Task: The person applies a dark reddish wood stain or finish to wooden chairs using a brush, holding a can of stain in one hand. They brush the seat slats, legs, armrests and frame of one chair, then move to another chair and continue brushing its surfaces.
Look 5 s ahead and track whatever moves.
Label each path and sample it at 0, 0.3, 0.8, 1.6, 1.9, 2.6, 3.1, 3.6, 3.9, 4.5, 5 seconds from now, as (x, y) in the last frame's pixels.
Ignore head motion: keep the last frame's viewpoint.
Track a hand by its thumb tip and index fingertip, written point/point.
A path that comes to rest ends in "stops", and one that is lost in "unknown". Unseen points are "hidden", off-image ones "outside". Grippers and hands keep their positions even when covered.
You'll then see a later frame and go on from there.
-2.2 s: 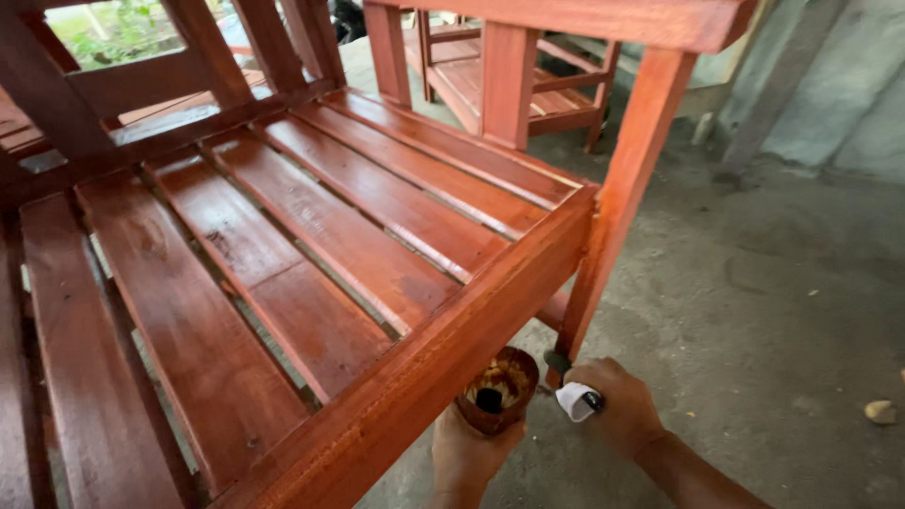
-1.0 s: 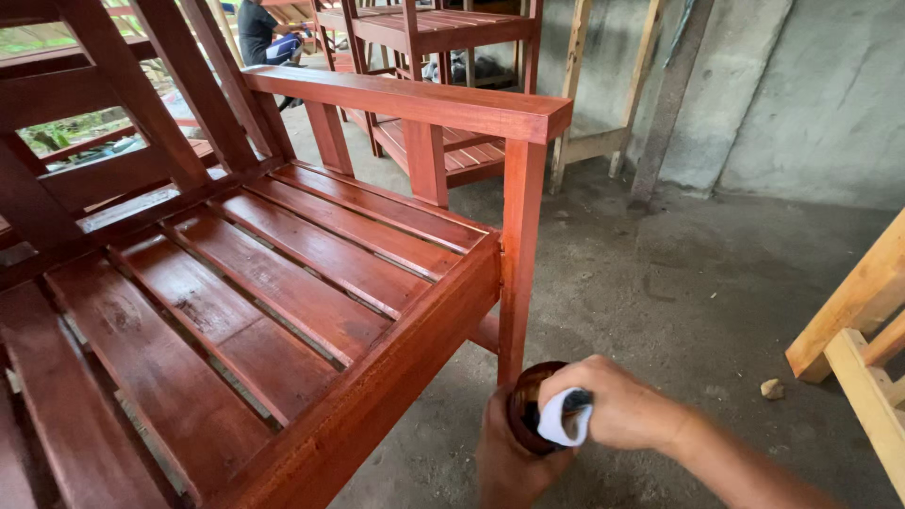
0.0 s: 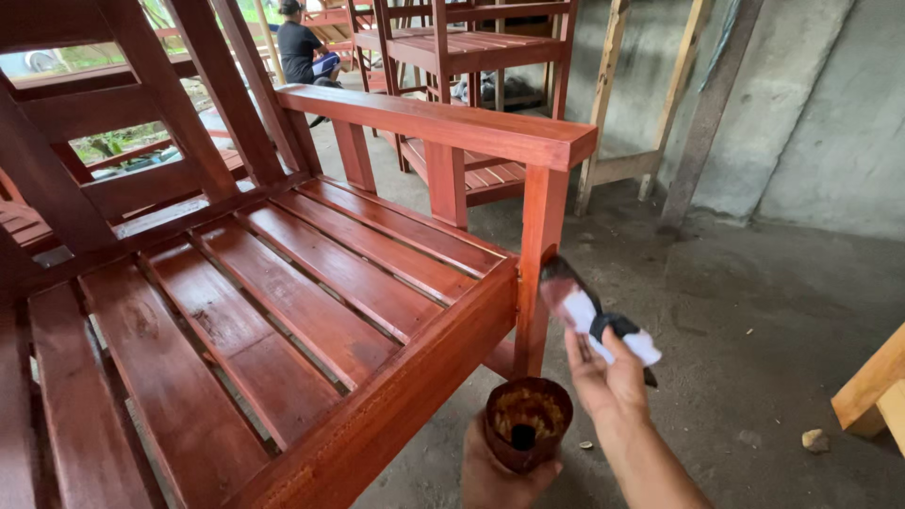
stain-coated plastic cup: (526, 423) (509, 431) (498, 428) (489, 429) (486, 430) (486, 434) (500, 443) (517, 424) (522, 400) (525, 370) (525, 335)
black brush wrapped in white cloth: (597, 321) (592, 403) (600, 318) (569, 427) (571, 435) (570, 439) (580, 378) (594, 319) (598, 296) (617, 240) (615, 266)
left hand: (556, 465)/(504, 398) (536, 472)/(483, 410) (527, 467)/(459, 411) (518, 460)/(451, 415) (516, 461)/(451, 420) (515, 464)/(450, 422) (526, 479)/(459, 425) (547, 463)/(477, 405) (554, 438)/(484, 378) (560, 409)/(487, 350) (562, 375)/(489, 318)
right hand: (606, 320)/(601, 315) (593, 389)/(589, 389) (589, 322)/(609, 309) (557, 422)/(573, 416) (562, 429)/(574, 423) (562, 428)/(569, 425) (578, 374)/(579, 368) (593, 316)/(597, 306) (597, 290)/(600, 281) (625, 231)/(622, 224) (636, 268)/(624, 261)

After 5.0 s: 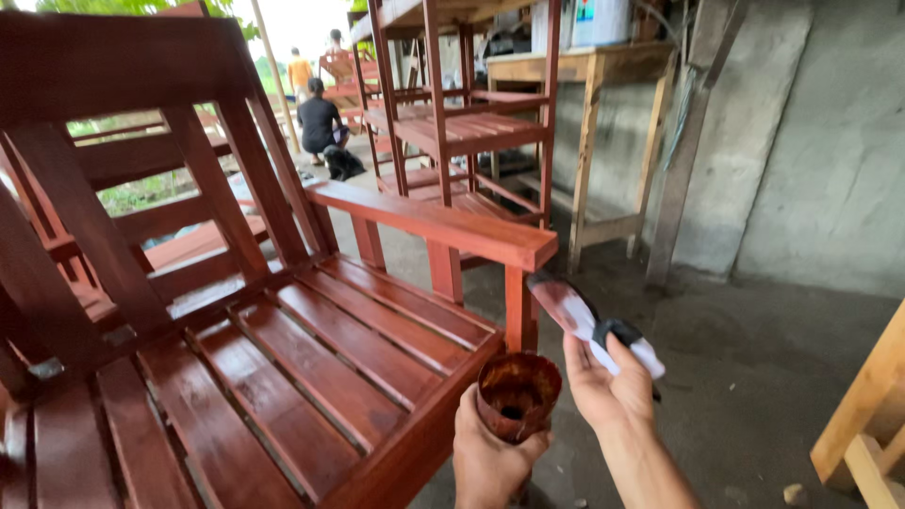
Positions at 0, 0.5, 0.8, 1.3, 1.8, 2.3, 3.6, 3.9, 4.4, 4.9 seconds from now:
stain-coated plastic cup: (516, 396) (495, 392) (494, 393) (494, 394) (507, 411) (509, 407) (491, 379) (496, 371) stops
black brush wrapped in white cloth: (595, 329) (595, 314) (586, 313) (591, 317) (587, 406) (600, 332) (589, 304) (613, 318) (594, 333) (586, 302)
left hand: (548, 432)/(485, 380) (530, 426)/(469, 370) (531, 426)/(464, 377) (527, 426)/(454, 381) (541, 444)/(469, 395) (545, 439)/(482, 388) (528, 410)/(461, 359) (535, 401)/(469, 352) (538, 399)/(476, 354) (533, 396)/(466, 353)
right hand: (614, 332)/(603, 325) (607, 309)/(595, 302) (593, 307)/(583, 301) (594, 312)/(588, 305) (584, 397)/(581, 395) (600, 325)/(601, 320) (573, 315)/(593, 310) (592, 330)/(611, 319) (581, 351)/(599, 336) (571, 313)/(589, 299)

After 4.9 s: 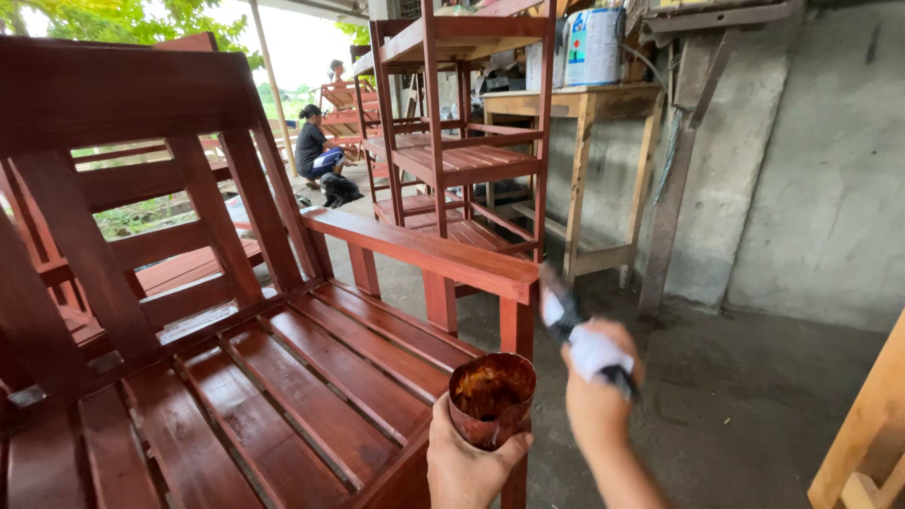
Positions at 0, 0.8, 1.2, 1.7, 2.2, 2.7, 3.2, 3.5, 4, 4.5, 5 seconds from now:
stain-coated plastic cup: (491, 399) (490, 400) (492, 400) (490, 403) (483, 409) (480, 412) (484, 419) (491, 422) (473, 400) (491, 475) outside
black brush wrapped in white cloth: (580, 334) (591, 349) (625, 294) (613, 234) (612, 243) (594, 343) (582, 405) (585, 436) (592, 343) (571, 467) outside
left hand: (528, 431)/(459, 384) (532, 430)/(459, 383) (532, 430)/(465, 382) (529, 435)/(464, 388) (523, 435)/(455, 391) (520, 443)/(449, 393) (522, 448)/(453, 398) (531, 452)/(463, 398) (512, 437)/(442, 386) (529, 508)/(461, 451) outside
right hand: (565, 344)/(583, 332) (575, 364)/(596, 349) (621, 295)/(641, 291) (601, 234)/(620, 218) (606, 240)/(618, 227) (604, 340)/(599, 332) (580, 401)/(576, 399) (581, 426)/(586, 426) (596, 339)/(594, 333) (570, 458)/(570, 456) outside

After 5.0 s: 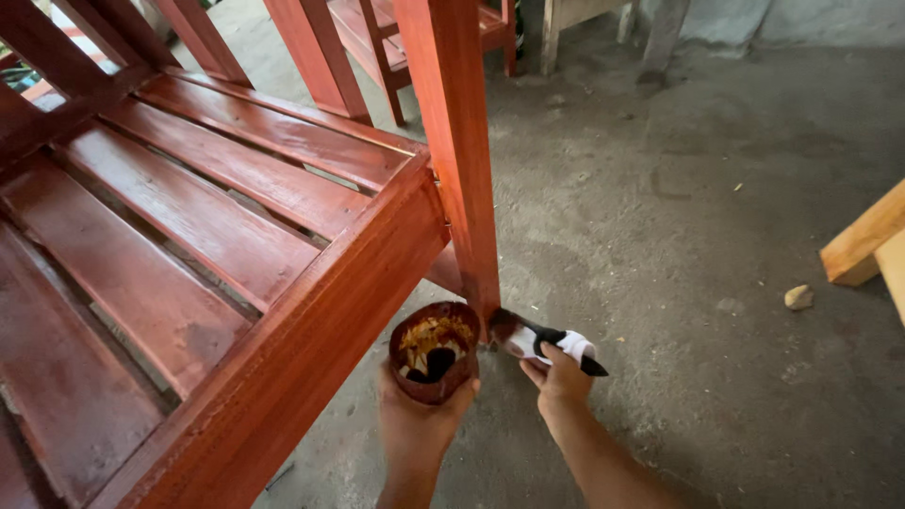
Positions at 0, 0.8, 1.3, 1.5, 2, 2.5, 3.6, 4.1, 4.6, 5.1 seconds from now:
stain-coated plastic cup: (434, 352) (439, 342) (438, 349) (431, 354) (443, 351) (494, 357) (148, 183) outside outside outside
black brush wrapped in white cloth: (546, 344) (557, 302) (540, 345) (549, 332) (540, 333) (568, 292) (609, 168) (465, 220) (286, 159) (194, 124)
left hand: (475, 379)/(408, 348) (479, 369)/(412, 336) (477, 377)/(410, 349) (470, 379)/(399, 350) (482, 374)/(403, 344) (545, 378)/(446, 333) (269, 190)/(3, 190) outside (43, 14)/outside outside
right hand: (543, 334)/(552, 330) (557, 301)/(562, 294) (540, 335)/(542, 339) (550, 320)/(548, 318) (534, 317)/(540, 319) (574, 286)/(565, 284) (599, 173)/(582, 159) (487, 273)/(499, 275) (304, 180)/(314, 183) (202, 136)/(199, 140)

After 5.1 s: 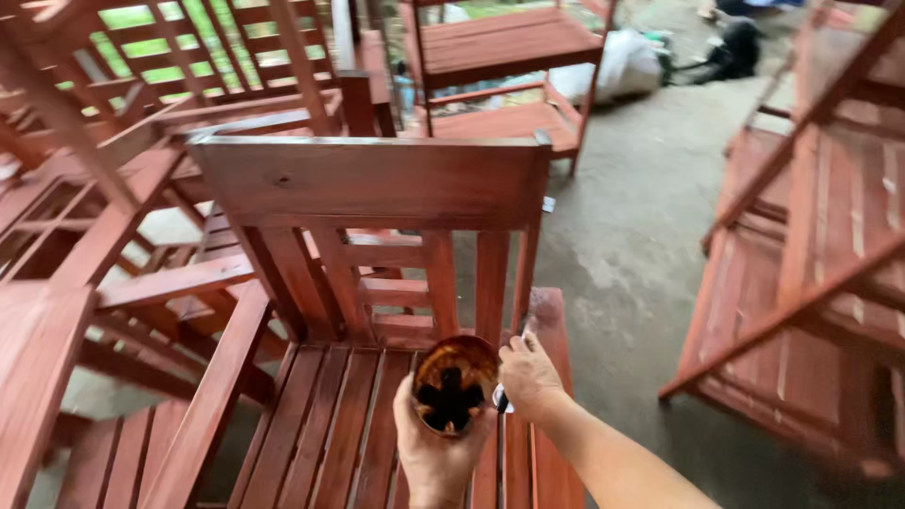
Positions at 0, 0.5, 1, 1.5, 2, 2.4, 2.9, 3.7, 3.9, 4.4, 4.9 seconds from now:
stain-coated plastic cup: (454, 385) (430, 422) outside outside (427, 498) (427, 416) (430, 391) outside outside outside (455, 449)
black brush wrapped in white cloth: (518, 362) (505, 407) outside outside outside (555, 408) (546, 297) outside outside outside (569, 402)
left hand: (490, 408)/(421, 371) (473, 443)/(388, 424) outside outside outside/(374, 504) (475, 431)/(384, 421) (474, 401)/(391, 401) outside outside outside (508, 457)/(411, 469)
right hand: (513, 378)/(511, 369) (497, 438)/(495, 416) outside outside outside (560, 425)/(554, 422) (543, 297)/(536, 287) outside outside outside (570, 412)/(562, 395)

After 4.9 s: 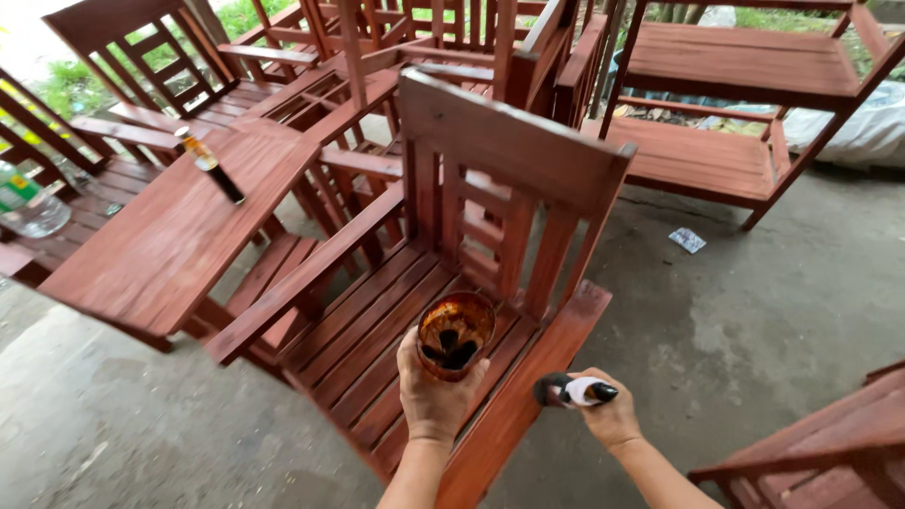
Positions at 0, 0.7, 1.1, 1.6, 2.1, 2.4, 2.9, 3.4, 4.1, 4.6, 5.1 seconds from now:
stain-coated plastic cup: (454, 335) (480, 304) (444, 331) (360, 421) (363, 420) (431, 375) (496, 309) (510, 296) (546, 289) (555, 279) (543, 267)
black brush wrapped in white cloth: (574, 390) (638, 295) (563, 359) (460, 507) (467, 478) (544, 376) (579, 262) (571, 250) (582, 295) (665, 264) (645, 277)
left hand: (484, 363)/(422, 328) (509, 326)/(448, 301) (478, 350)/(411, 327) (401, 436)/(323, 428) (400, 435)/(327, 424) (466, 395)/(397, 370) (524, 328)/(466, 301) (535, 317)/(479, 283) (569, 315)/(537, 278) (574, 304)/(547, 261) (565, 294)/(519, 257)
right hand: (571, 398)/(571, 381) (632, 297)/(633, 288) (570, 339)/(565, 342) (457, 484)/(454, 490) (464, 453)/(456, 461) (538, 381)/(537, 374) (579, 269)/(574, 260) (581, 268)/(571, 252) (577, 315)/(578, 297) (680, 269)/(674, 264) (652, 277)/(648, 274)

